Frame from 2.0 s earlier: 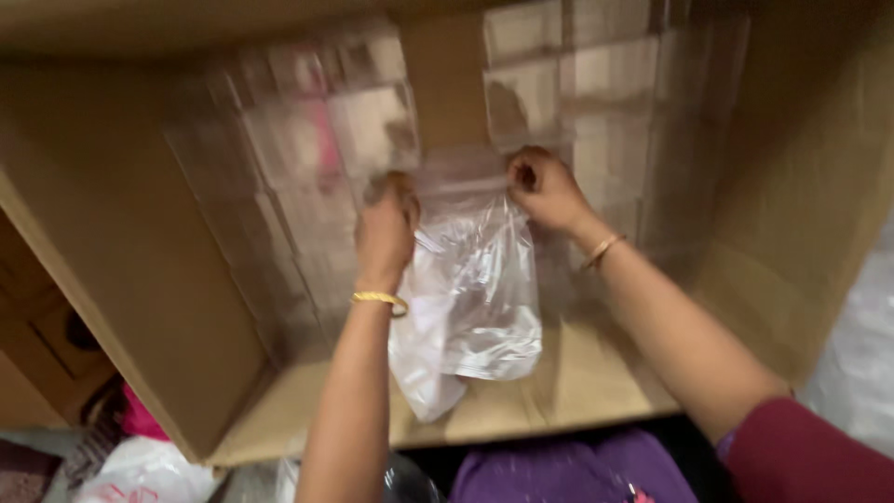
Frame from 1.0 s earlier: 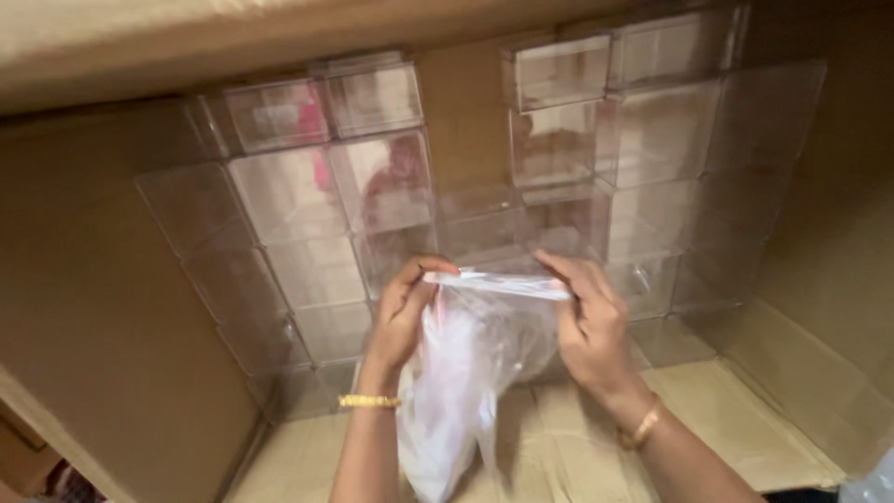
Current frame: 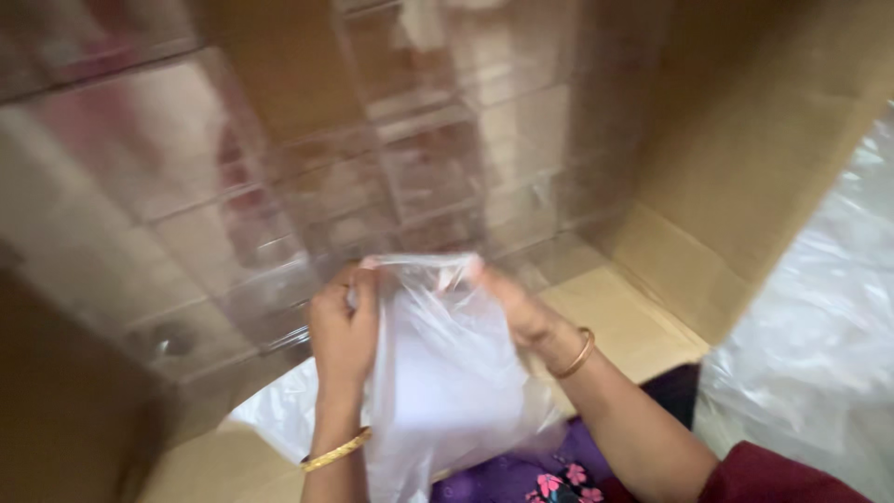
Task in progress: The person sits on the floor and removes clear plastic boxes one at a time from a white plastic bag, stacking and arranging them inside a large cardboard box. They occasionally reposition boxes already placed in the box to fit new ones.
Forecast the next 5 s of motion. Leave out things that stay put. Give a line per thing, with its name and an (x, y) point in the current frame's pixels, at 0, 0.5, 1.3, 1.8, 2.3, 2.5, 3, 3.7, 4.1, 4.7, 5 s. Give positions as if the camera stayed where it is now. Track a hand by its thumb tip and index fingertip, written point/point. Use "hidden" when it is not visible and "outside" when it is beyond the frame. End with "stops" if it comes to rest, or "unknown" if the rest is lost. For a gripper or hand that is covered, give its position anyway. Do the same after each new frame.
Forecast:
bunch of white plastic bags: (370, 412) (396, 404) (401, 381) (401, 387) (387, 420) (372, 418) (346, 401) (376, 429) (328, 406) (389, 401) (386, 386)
clear plastic bag: (454, 363) (791, 312) hidden hidden hidden hidden hidden hidden hidden hidden hidden
clear plastic bag: hidden hidden hidden (426, 346) (431, 382) (426, 350) (376, 309) (424, 355) (447, 446) (865, 137) (868, 88)
clear plastic box: (447, 370) (791, 305) hidden hidden hidden hidden hidden hidden hidden hidden hidden
clear plastic box: hidden hidden hidden (360, 251) (360, 251) (360, 251) (360, 246) (425, 297) (456, 475) (868, 146) (877, 102)
left hand: (373, 268)/(379, 269) (417, 281)/(428, 281) (385, 239)/(405, 248) (417, 273)/(420, 261) (365, 295)/(374, 322) (357, 291)/(343, 302) (320, 281)/(317, 243) (374, 287)/(379, 285) (414, 293)/(418, 291) (383, 311)/(385, 284) (371, 302)/(384, 292)
right hand: (472, 282)/(441, 291) (835, 295)/(787, 273) (522, 298)/(541, 220) (452, 274)/(443, 266) (478, 283)/(478, 305) (505, 250)/(491, 250) (436, 264)/(408, 229) (466, 256)/(461, 256) (434, 393)/(421, 397) (868, 116)/(870, 110) (827, 90)/(879, 75)

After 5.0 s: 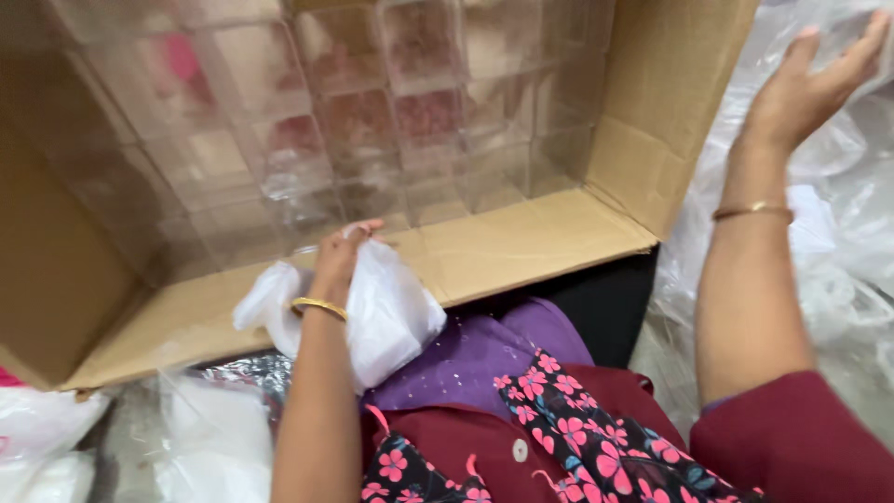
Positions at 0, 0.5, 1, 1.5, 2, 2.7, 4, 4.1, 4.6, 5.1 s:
bunch of white plastic bags: (370, 310) (362, 303) (361, 296) (365, 306) (335, 300) (367, 319) (317, 304) (329, 305) (405, 322) (398, 324)
clear plastic bag: hidden hidden (390, 273) (404, 265) (381, 251) (424, 283) (432, 335) (456, 314) (835, 33) (797, 56)
clear plastic box: hidden (374, 194) (374, 194) (374, 194) (375, 194) (419, 241) (435, 344) (456, 329) hidden hidden
left hand: (366, 227)/(380, 223) (336, 207)/(357, 211) (369, 219)/(369, 216) (366, 204)/(378, 216) (330, 213)/(336, 178) (371, 213)/(383, 198) (433, 213)/(437, 216) (430, 222)/(435, 222) (408, 224)/(420, 223) (402, 230)/(414, 226)
right hand: (800, 45)/(848, 31) (397, 252)/(391, 245) (414, 240)/(412, 239) (444, 200)/(434, 212) (414, 185)/(397, 163) (455, 199)/(444, 189) (455, 251)/(418, 253) (535, 249)/(491, 216) (824, 16)/(835, 4) (703, 102)/(726, 49)

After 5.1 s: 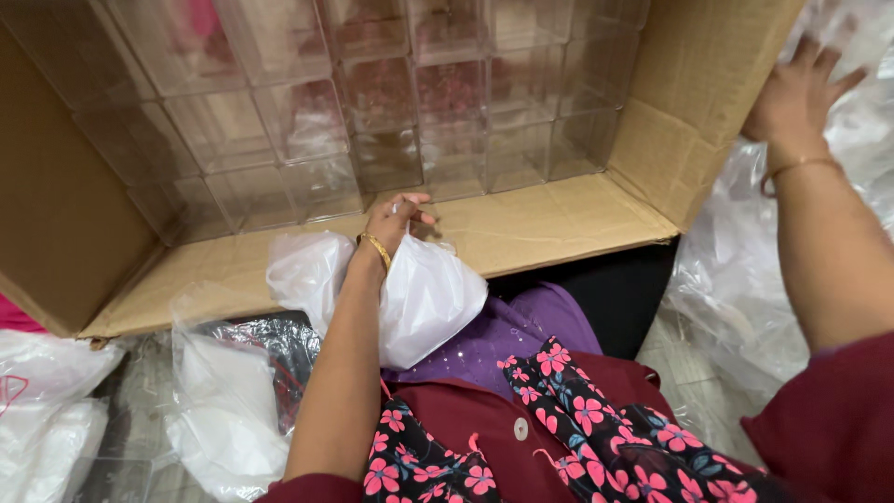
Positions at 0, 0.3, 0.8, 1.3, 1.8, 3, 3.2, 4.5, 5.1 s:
bunch of white plastic bags: (405, 293) (403, 300) (391, 302) (388, 300) (393, 297) (403, 295) (403, 292) (398, 179) (467, 151)
left hand: (415, 200)/(427, 197) (405, 203)/(416, 201) (396, 203)/(409, 201) (391, 202)/(403, 203) (396, 201)/(407, 200) (383, 189)/(406, 200) (376, 188)/(401, 200) (388, 5)/outside outside
right hand: (738, 82)/(767, 25) (755, 56)/outside (752, 201)/(775, 163) (674, 264)/(708, 234) (699, 237)/(742, 207) (475, 196)/(462, 199) (445, 256)/(438, 246) unknown

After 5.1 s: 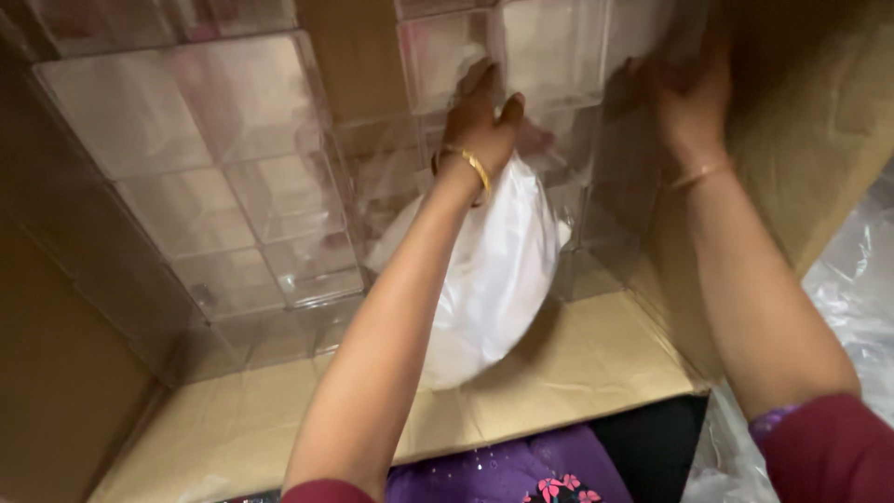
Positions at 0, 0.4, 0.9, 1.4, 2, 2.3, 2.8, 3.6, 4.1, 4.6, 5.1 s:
bunch of white plastic bags: (482, 272) (384, 377) (333, 445) (351, 445) (374, 320) (351, 224) (337, 262) (331, 443) (340, 448) (371, 356) (379, 365)
clear plastic box: (450, 63) (393, 215) (411, 314) (400, 303) hidden hidden hidden (406, 271) (406, 271) hidden hidden
clear plastic box: (650, 49) (512, 190) (497, 250) (406, 242) hidden hidden hidden (398, 226) (398, 226) hidden hidden
clear plastic box: hidden hidden hidden hidden hidden (440, 3) (394, 51) (412, 326) (414, 328) hidden hidden
clear plastic box: hidden hidden hidden hidden hidden hidden hidden (581, 156) (469, 296) stops
left hand: (517, 96)/(495, 58) (389, 265)/(312, 184) (393, 345)/(384, 300) (370, 328)/(341, 294) (376, 192)/(344, 139) (399, 66)/outside (365, 154)/(310, 56) (390, 343)/(372, 300) (390, 341)/(365, 301) (401, 232)/(383, 189) (409, 241)/(397, 208)
right hand: (643, 65)/(696, 9) (523, 239)/(577, 176) (511, 289)/(551, 203) (414, 287)/(421, 222) (640, 41)/outside (669, 37)/outside (662, 48)/outside (591, 238)/(589, 168) (538, 224)/(537, 191) (589, 88)/(638, 10) (648, 73)/(688, 9)

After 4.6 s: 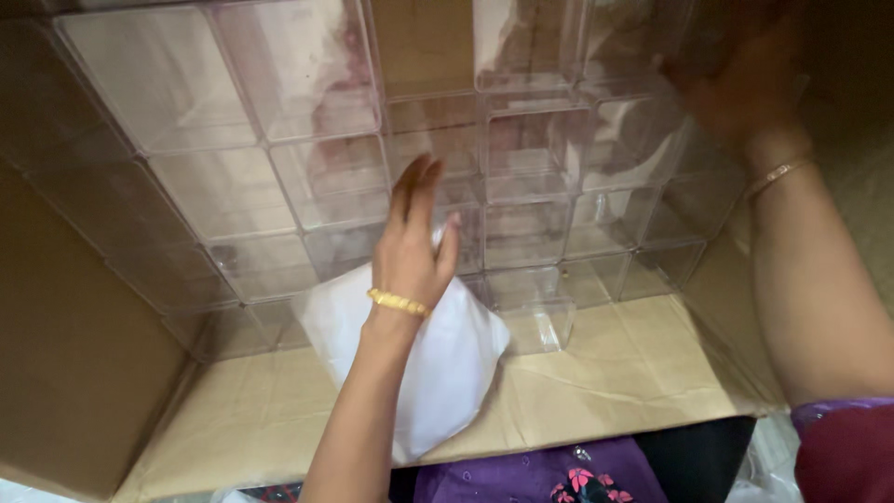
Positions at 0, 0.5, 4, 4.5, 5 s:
bunch of white plastic bags: (412, 356) (413, 359) (392, 406) (381, 406) (390, 410)
clear plastic box: hidden hidden hidden (701, 39) (635, 252)
left hand: (448, 225)/(432, 177) (450, 229)/(439, 193) (436, 317)/(406, 278) (420, 313)/(398, 278) (426, 306)/(402, 275)
right hand: (667, 69)/outside (737, 54)/outside unknown

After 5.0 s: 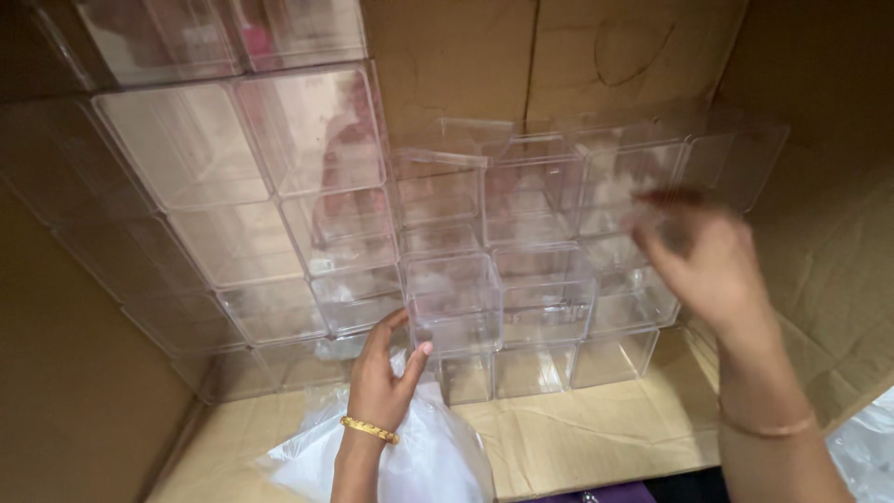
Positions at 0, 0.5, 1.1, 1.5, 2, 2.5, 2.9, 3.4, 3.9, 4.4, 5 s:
bunch of white plastic bags: (391, 454) (395, 453) (392, 439) (296, 218) (318, 221) (321, 200) (415, 353) (408, 305) (340, 277) (361, 469) outside
clear plastic lid: (475, 137) (478, 149) (617, 240) (615, 245) (622, 237) (651, 243) (640, 274) (544, 296) (602, 273) (561, 302) (534, 367)
clear plastic lid: hidden hidden outside outside outside outside (448, 153) (544, 323) (612, 315) (582, 340) (536, 365)
clear plastic box: (304, 31) (304, 31) (304, 31) (304, 31) (360, 17) (356, 15) (356, 15) (356, 15) (294, 64) (383, 372) (379, 389)
left hand: (428, 346)/(404, 314) (431, 352)/(411, 324) (423, 341)/(407, 312) (264, 27)/outside (339, 31)/outside outside (443, 225)/(438, 204) (392, 140)/(339, 145) (298, 139)/(178, 60) (362, 343)/(327, 351) (318, 375)/(293, 367)
right hand: (625, 226)/(631, 205) (521, 169)/(515, 144) (688, 251)/(672, 235) (693, 258)/(678, 242) (699, 249)/(683, 232) (735, 251)/(720, 232) (729, 288)/(709, 268) (600, 321)/(578, 309) (685, 304)/(663, 288) (650, 322)/(628, 304) (574, 364)/(559, 347)

